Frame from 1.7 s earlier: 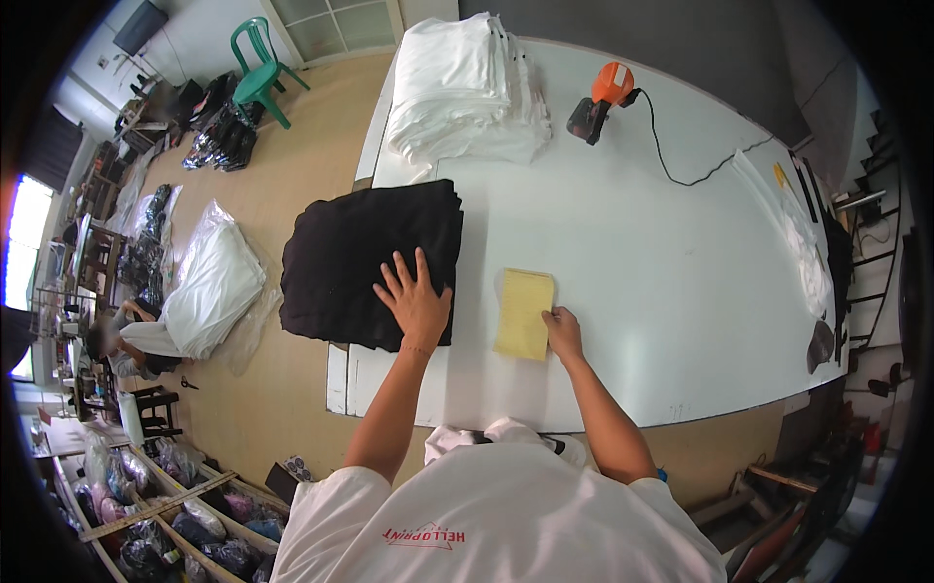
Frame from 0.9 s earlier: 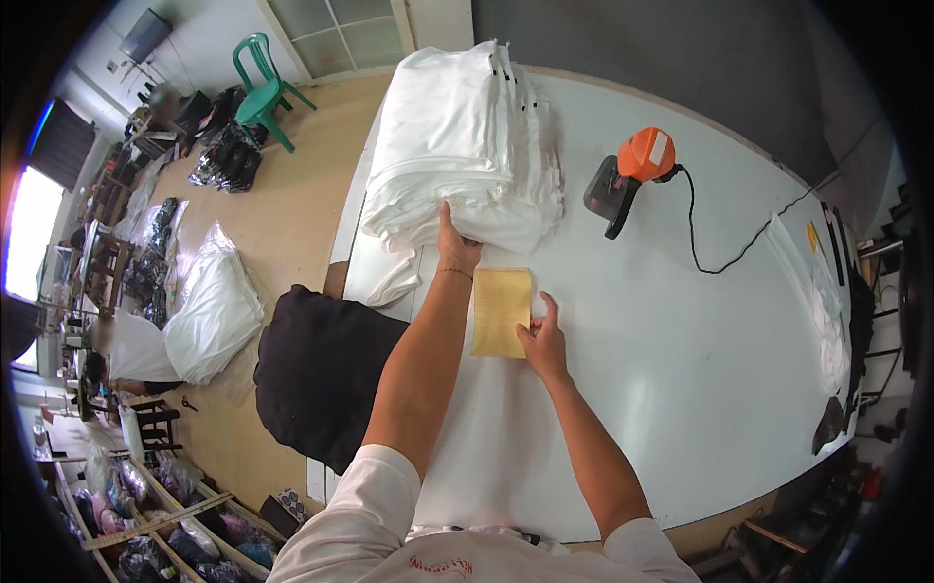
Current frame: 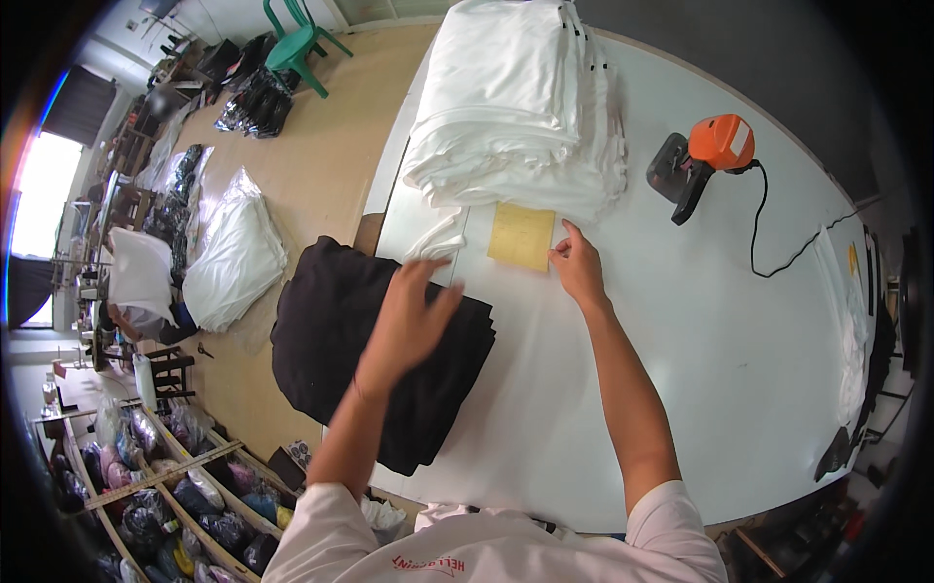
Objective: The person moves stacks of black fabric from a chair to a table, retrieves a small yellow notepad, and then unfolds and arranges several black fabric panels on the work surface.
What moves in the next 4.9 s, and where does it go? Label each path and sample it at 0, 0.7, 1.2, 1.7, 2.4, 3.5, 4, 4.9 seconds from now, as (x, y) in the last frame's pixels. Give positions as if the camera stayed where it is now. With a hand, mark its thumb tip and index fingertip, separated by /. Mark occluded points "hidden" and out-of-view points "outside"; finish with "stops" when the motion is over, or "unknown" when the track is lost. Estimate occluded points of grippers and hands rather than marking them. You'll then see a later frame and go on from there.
black fabric panel: hidden hidden (500, 426) (689, 386) (614, 399) (609, 394) (610, 388) (614, 387)
left hand: (464, 293)/(447, 260) (465, 402)/(450, 364) (417, 468)/(436, 449) (577, 394)/(595, 341) (528, 444)/(512, 415) (589, 316)/(574, 285) unknown
right hand: (550, 251)/(563, 225) (524, 435)/(508, 414) (575, 505)/(560, 477) (735, 478)/(732, 448) (649, 466)/(642, 468) (669, 361)/(671, 353) (670, 360)/(672, 355) (653, 421)/(651, 414)

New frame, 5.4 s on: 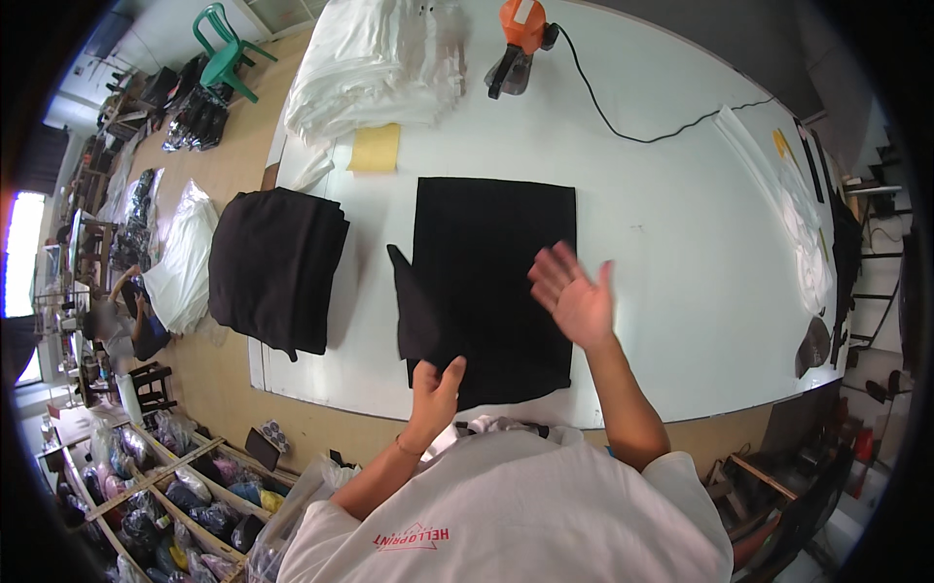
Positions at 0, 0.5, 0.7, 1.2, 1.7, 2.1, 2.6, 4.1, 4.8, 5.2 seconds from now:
black fabric panel: (489, 284) (508, 280) stops
left hand: (461, 353)/(455, 376) (495, 305)/(494, 357) (467, 302)/(486, 382) (452, 343)/(440, 424) (482, 345)/(479, 372) (609, 359)/(645, 387) (745, 384)/(767, 409) (865, 313)/(875, 313) (881, 317)/(889, 312) (882, 324)/(887, 316)
right hand: (594, 266)/(556, 252) (734, 328)/(699, 380) (743, 364)/(697, 413) (731, 414)/(675, 458) (710, 479)/(666, 504) (695, 511)/(679, 516) (737, 524)/(733, 522) (878, 283)/(879, 280) (884, 326)/(882, 323) (885, 334)/(884, 327)

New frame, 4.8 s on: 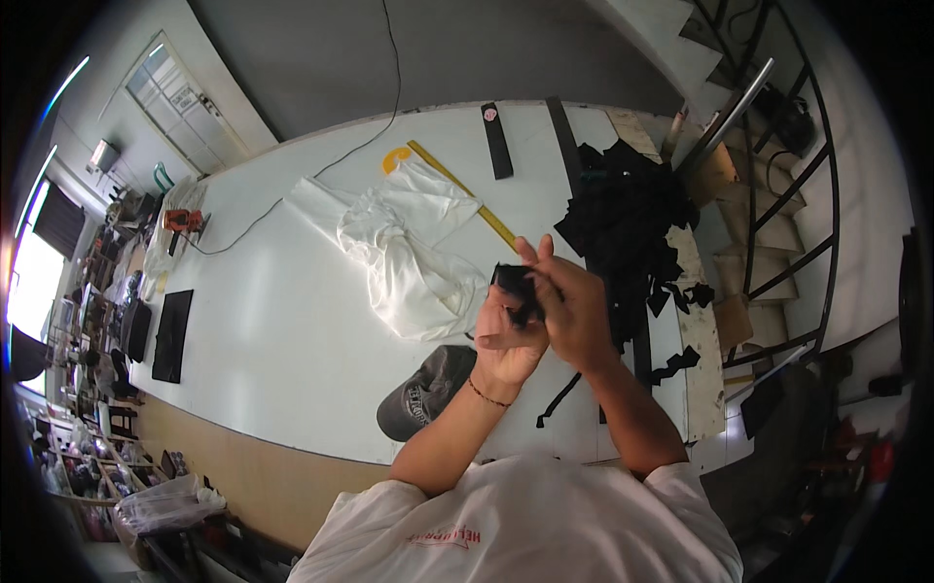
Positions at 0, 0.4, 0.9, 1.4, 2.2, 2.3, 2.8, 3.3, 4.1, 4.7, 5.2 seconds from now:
small black fabric scrap: (518, 290) (498, 305) (532, 311) (525, 326) (521, 340) (580, 284) (564, 332) (523, 320) (571, 378) (567, 359) (534, 359)
left hand: (505, 267)/(534, 232) (501, 281)/(542, 247) (491, 284)/(551, 251) (381, 306)/(449, 204) (520, 292)/(473, 231) (553, 313)/(463, 234) (572, 357)/(554, 264) (529, 348)/(540, 301) (562, 383)/(561, 371) (571, 368)/(571, 347) (509, 347)/(548, 345)
right hand: (529, 281)/(527, 278) (519, 299)/(521, 285) (546, 311)/(529, 296) (521, 327)/(530, 322) (532, 302)/(534, 304) (591, 262)/(579, 270) (561, 311)/(559, 304) (542, 301)/(544, 302) (678, 324)/(604, 278) (699, 378)/(632, 301) (578, 380)/(615, 298)

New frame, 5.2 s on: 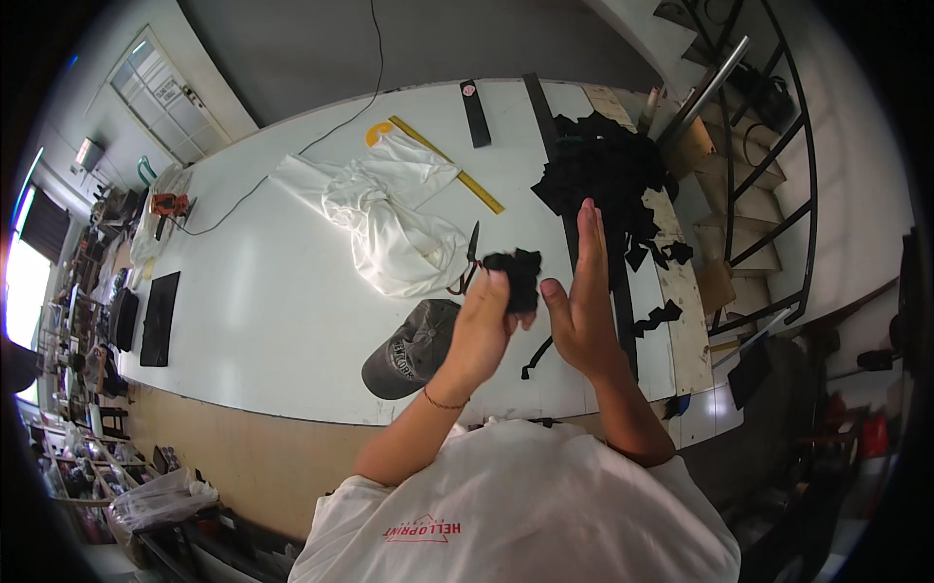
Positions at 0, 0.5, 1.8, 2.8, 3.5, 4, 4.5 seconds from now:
small black fabric scrap: (514, 278) (503, 297) (394, 237) (395, 267) (532, 251) (644, 254) (689, 230)
left hand: (489, 264)/(527, 267) (480, 282)/(508, 274) (371, 224)/(418, 231) (371, 265)/(400, 229) (517, 234)/(553, 242) (638, 233)/(656, 244) (683, 204)/(694, 202)
right hand: (557, 285)/(586, 212) (508, 314)/(507, 245) (516, 338)/(492, 326) (616, 233)/(505, 236) (664, 243)/(670, 273) (889, 307)/(872, 353) (837, 206)/(807, 179)

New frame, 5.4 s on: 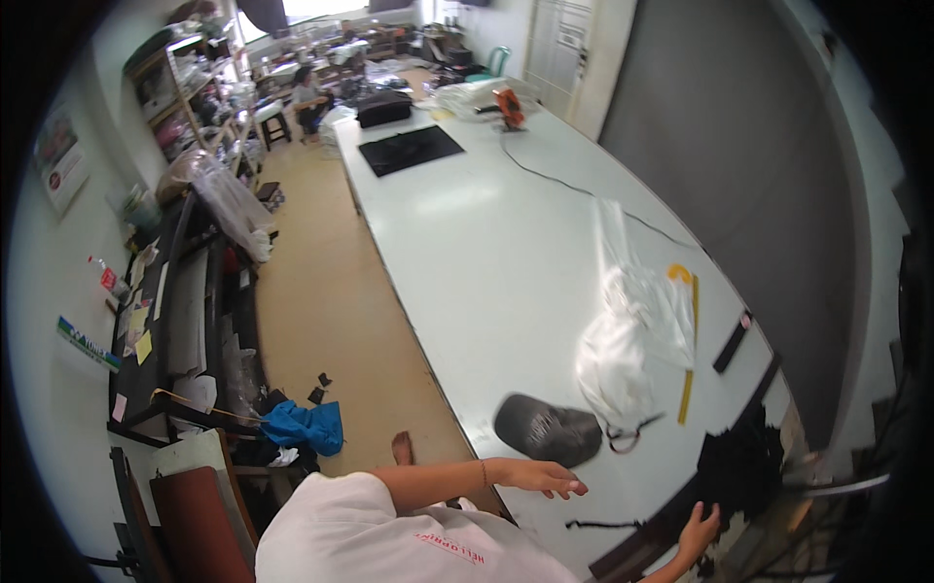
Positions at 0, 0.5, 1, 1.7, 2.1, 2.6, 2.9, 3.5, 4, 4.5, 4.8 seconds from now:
black fabric panel: (410, 149) (410, 149) (410, 149) (410, 149) (394, 160) (412, 145) (447, 86) (413, 165) (462, 180) (451, 235) (466, 228)
left hand: (577, 480)/(583, 490) (341, 319)/(354, 323) (306, 247)/(311, 253) (363, 141)/(376, 131) (332, 139)/(342, 140) (374, 133)/(386, 132) (424, 75)/(428, 58) (440, 115)/(446, 116) (421, 169)/(431, 169) (393, 220)/(397, 225) (461, 201)/(463, 205)
right hand: (695, 502)/(713, 503) (386, 339)/(396, 330) (388, 208)/(398, 207) (367, 151)/(370, 150) (371, 182)/(380, 176) (425, 121)/(429, 120) (433, 59)/(437, 56) (449, 135)/(457, 135) (437, 215)/(443, 211) (403, 288)/(408, 288) (491, 267)/(493, 273)

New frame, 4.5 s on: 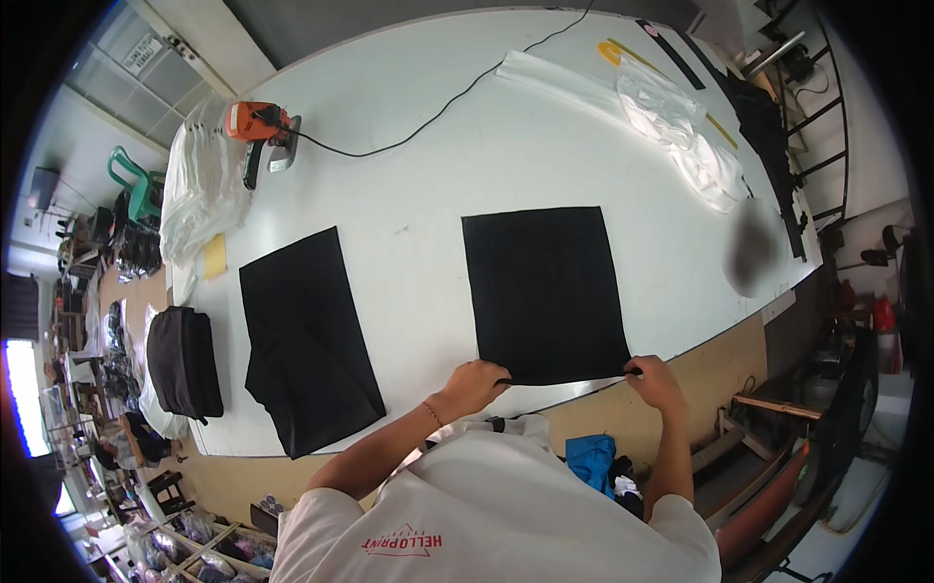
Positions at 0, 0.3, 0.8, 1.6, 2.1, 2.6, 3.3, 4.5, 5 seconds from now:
black fabric panel: (544, 296) (552, 271) (539, 257) (571, 254) (571, 254) (571, 254) (571, 254) (582, 258) (682, 291)
black fabric panel: (306, 343) (306, 343) (306, 343) (314, 340) (275, 338) (316, 325) (288, 343) (390, 300) (553, 211)
left hand: (504, 384)/(504, 379) (499, 266)/(488, 264) (502, 274)/(492, 246) (272, 376)/(262, 373) (230, 326)/(226, 328) (269, 338)/(264, 336) (246, 365)/(255, 363) (394, 324)/(388, 294) (566, 227)/(566, 200)
right hand: (631, 373)/(631, 368) (633, 257)/(634, 257) (574, 243)/(583, 218) (324, 329)/(325, 313) (330, 295)/(336, 274) (382, 298)/(400, 279) (371, 332)/(373, 335) (563, 257)/(584, 236) (687, 304)/(706, 305)

